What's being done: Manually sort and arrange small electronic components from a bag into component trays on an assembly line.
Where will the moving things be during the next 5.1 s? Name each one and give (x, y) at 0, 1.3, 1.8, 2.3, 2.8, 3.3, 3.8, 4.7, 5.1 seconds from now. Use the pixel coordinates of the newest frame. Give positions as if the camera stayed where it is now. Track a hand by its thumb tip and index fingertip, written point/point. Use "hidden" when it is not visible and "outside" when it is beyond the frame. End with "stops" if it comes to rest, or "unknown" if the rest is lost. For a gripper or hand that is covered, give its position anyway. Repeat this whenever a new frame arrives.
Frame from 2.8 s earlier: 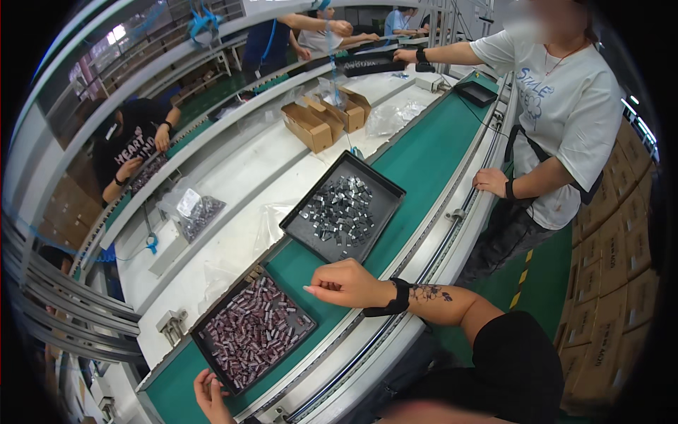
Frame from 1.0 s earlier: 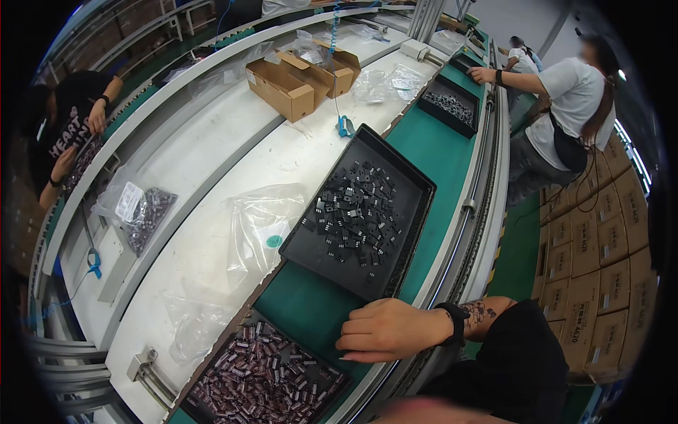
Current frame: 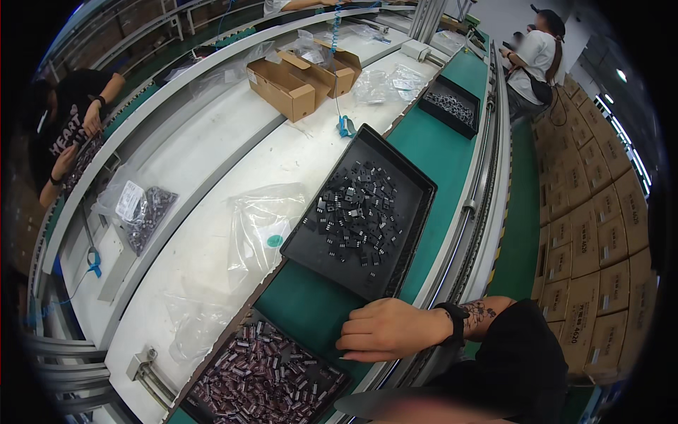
black tray of maroon capacitors: (264, 381) (264, 381) (264, 381) (264, 381) (264, 381) (251, 381) (233, 363) (230, 349) (230, 349)
black tray of flat black components: (359, 215) (359, 215) (359, 215) (359, 215) (359, 215) (359, 215) (359, 215) (389, 236) (378, 230)
right hand: (351, 357)/(355, 345) (351, 353)/(346, 345) (351, 354)/(346, 345) (352, 352)/(347, 344) (354, 357)/(349, 344) (316, 354)/(319, 338) (307, 320)/(314, 309) (349, 300)/(349, 278) (322, 296)/(332, 281)

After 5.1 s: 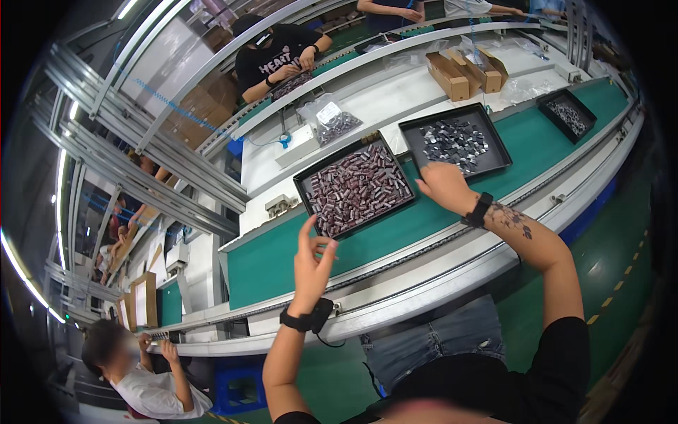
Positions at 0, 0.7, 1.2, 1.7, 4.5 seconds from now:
black tray of flat black components: (456, 145) (444, 160) (452, 151) stops
left hand: (330, 242)/(313, 218) (314, 251)/(321, 246) (319, 252)/(324, 245) (330, 243)/(336, 242) (320, 251)/(326, 248)
right hand: (420, 187)/(430, 183) (447, 172)/(444, 153) (445, 198)/(440, 183) (465, 172)/(456, 168) unknown

